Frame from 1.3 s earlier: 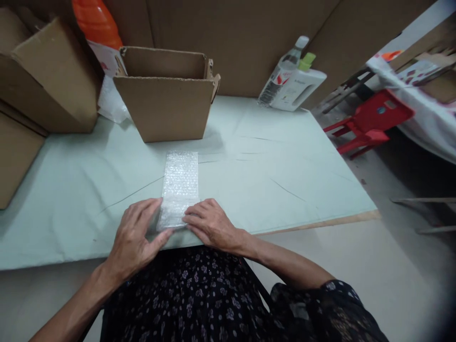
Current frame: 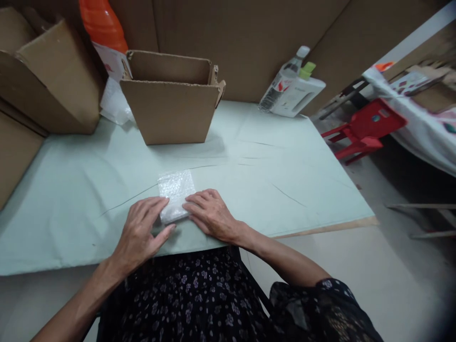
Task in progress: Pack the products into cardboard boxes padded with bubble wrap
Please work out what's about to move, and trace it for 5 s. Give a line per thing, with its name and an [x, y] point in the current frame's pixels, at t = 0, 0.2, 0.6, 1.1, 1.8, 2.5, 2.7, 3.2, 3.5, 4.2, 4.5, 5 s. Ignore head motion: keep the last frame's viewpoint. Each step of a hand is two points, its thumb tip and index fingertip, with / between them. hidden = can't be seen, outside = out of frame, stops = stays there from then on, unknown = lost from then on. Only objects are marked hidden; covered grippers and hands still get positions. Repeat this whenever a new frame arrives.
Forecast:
open cardboard box with white product: [173, 99] [173, 99] [173, 99] [173, 99] [173, 99] [181, 149] [179, 160] [188, 160] [193, 162] [190, 161] [187, 159] [177, 167]
bubble wrap sheet: [176, 196] [177, 206] [175, 197] [175, 211] [201, 184] [267, 152] [282, 134] [235, 145] [242, 158] [237, 162] stops
left hand: [170, 219]/[170, 201] [164, 221]/[168, 203] [158, 206]/[153, 193] [169, 213]/[159, 189] [157, 121]/[155, 82] [145, 168]/[156, 163] [137, 189]/[151, 183] [166, 190]/[183, 180] [166, 190]/[179, 179] [169, 187]/[181, 175] [169, 185]/[182, 173] [141, 199]/[113, 166]
right hand: [189, 216]/[183, 209] [189, 217]/[182, 208] [188, 208]/[182, 201] [188, 215]/[181, 203] [210, 188]/[209, 189] [270, 162]/[264, 156] [287, 149]/[284, 136] [248, 141]/[252, 148] [246, 143]/[245, 149] [237, 150]/[235, 159] [236, 152]/[234, 160] [262, 174]/[262, 151]

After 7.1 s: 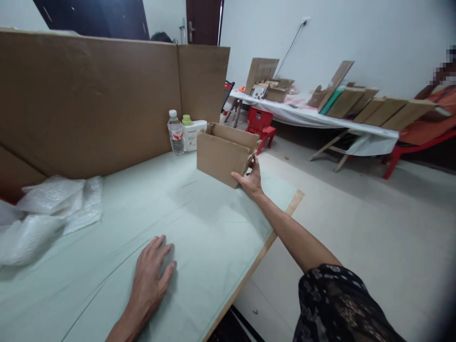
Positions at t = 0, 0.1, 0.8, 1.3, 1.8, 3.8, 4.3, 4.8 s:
open cardboard box with white product: hidden [230, 147] [224, 139] stops
open cardboard box with white product: outside outside outside outside outside hidden [59, 295] [74, 222]
left hand: [170, 259]/[172, 247] [169, 260]/[172, 248] [168, 261]/[171, 249] outside/[189, 309] outside unknown

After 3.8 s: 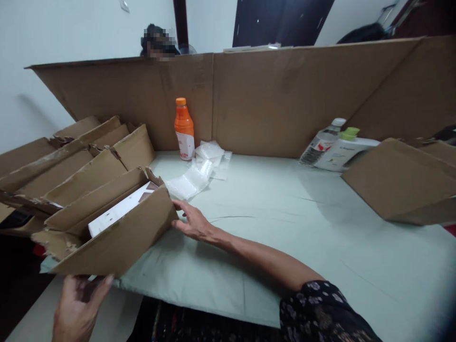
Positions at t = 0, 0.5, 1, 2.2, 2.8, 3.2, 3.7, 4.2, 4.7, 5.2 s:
open cardboard box with white product: [114, 228] [221, 210] [232, 178] [224, 174] stops
bubble wrap sheet: hidden hidden hidden [132, 198] [146, 206] [217, 263] [231, 259] [232, 261] [228, 253] [230, 255]
left hand: [109, 271]/[94, 258] [190, 247]/[182, 232] [206, 198]/[203, 184] [129, 191]/[139, 189] [129, 199]/[146, 194] [209, 256]/[217, 256] [205, 291]/[205, 272] [218, 302]/[231, 294] [232, 329]/[243, 318] [224, 303]/[237, 299]
right hand: [171, 224]/[166, 203] [265, 234]/[259, 222] [259, 208]/[259, 190] [250, 214]/[249, 200] [223, 228]/[217, 202] [219, 231]/[214, 228] [226, 226]/[225, 214] [231, 246]/[223, 230] [226, 245]/[220, 232] [246, 260]/[237, 244]

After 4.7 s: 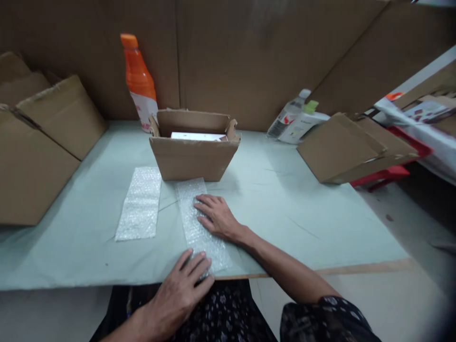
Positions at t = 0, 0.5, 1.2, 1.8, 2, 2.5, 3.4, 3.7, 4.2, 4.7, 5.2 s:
bubble wrap sheet: [201, 226] [202, 229] [202, 226] [175, 241] [137, 223] [134, 215] [133, 206] [135, 204] [133, 208] [139, 209] [143, 209]
bubble wrap sheet: [140, 203] [140, 203] [140, 203] [140, 203] [140, 203] [140, 203] [139, 182] [140, 187] [135, 194] [142, 198] [145, 201]
left hand: [205, 287]/[214, 277] [196, 271]/[208, 266] [195, 257]/[206, 252] [156, 275]/[170, 271] [113, 268]/[124, 258] [109, 247]/[117, 241] [123, 202]/[131, 194] [117, 236]/[125, 225] [124, 220]/[129, 216] [126, 231]/[132, 222] [129, 211]/[132, 204]
right hand: [198, 219]/[192, 207] [217, 231]/[209, 218] [222, 237]/[212, 225] [186, 207]/[184, 208] [152, 190]/[150, 191] [142, 207]/[145, 205] [136, 235]/[137, 226] [140, 227]/[143, 228] [143, 224]/[137, 220] [148, 223]/[143, 220] [151, 221]/[145, 214]

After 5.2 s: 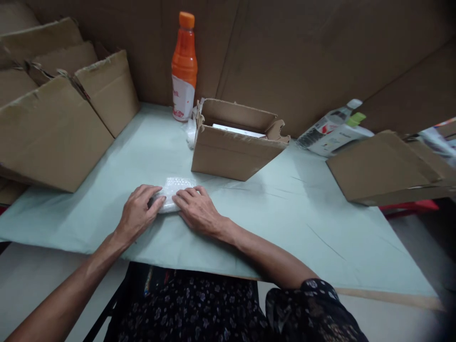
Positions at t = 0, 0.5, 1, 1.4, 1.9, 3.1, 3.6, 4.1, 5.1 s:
bubble wrap sheet: [173, 197] [170, 199] [180, 201] [190, 202] [199, 199] [240, 108] [217, 117] [214, 119] [208, 124]
bubble wrap sheet: [177, 189] [170, 199] [181, 201] [191, 202] [200, 199] [241, 108] [217, 117] [214, 119] [208, 124]
left hand: [163, 197]/[163, 190] [176, 208]/[177, 196] [190, 211]/[185, 198] [195, 214]/[191, 200] [198, 201]/[194, 186] [206, 172]/[194, 151] [204, 178]/[195, 156] [204, 179]/[199, 157] [205, 179]/[200, 157]
right hand: [179, 210]/[174, 202] [178, 204]/[175, 198] [192, 211]/[187, 201] [199, 213]/[194, 208] [213, 204]/[209, 195] [251, 105]/[253, 107] [230, 112]/[229, 114] unknown

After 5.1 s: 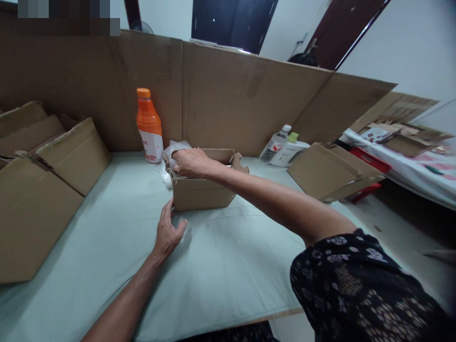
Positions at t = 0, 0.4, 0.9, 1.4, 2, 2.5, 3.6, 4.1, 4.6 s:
open cardboard box with white product: [205, 184] [205, 184] [205, 184] [205, 184] [205, 184] [233, 195] [202, 211] [229, 214] [237, 215]
bubble wrap sheet: [175, 167] [178, 169] [179, 170] [181, 171] [179, 171] [198, 187] [173, 207] [199, 207] [208, 205]
bubble wrap sheet: [175, 167] [178, 169] [179, 170] [181, 171] [179, 171] [198, 187] [173, 207] [199, 207] [208, 205]
left hand: [183, 218]/[175, 197] [183, 219]/[175, 198] [183, 219]/[176, 198] [183, 220]/[176, 199] [180, 210]/[162, 190] [207, 224]/[194, 203] [174, 248]/[163, 228] unknown
right hand: [174, 168]/[175, 166] [180, 176]/[176, 174] [178, 170]/[175, 170] [182, 163]/[179, 165] [264, 187]/[264, 174] [252, 208]/[250, 194] [247, 245]/[247, 193] [256, 255]/[262, 198] [274, 259]/[286, 207]

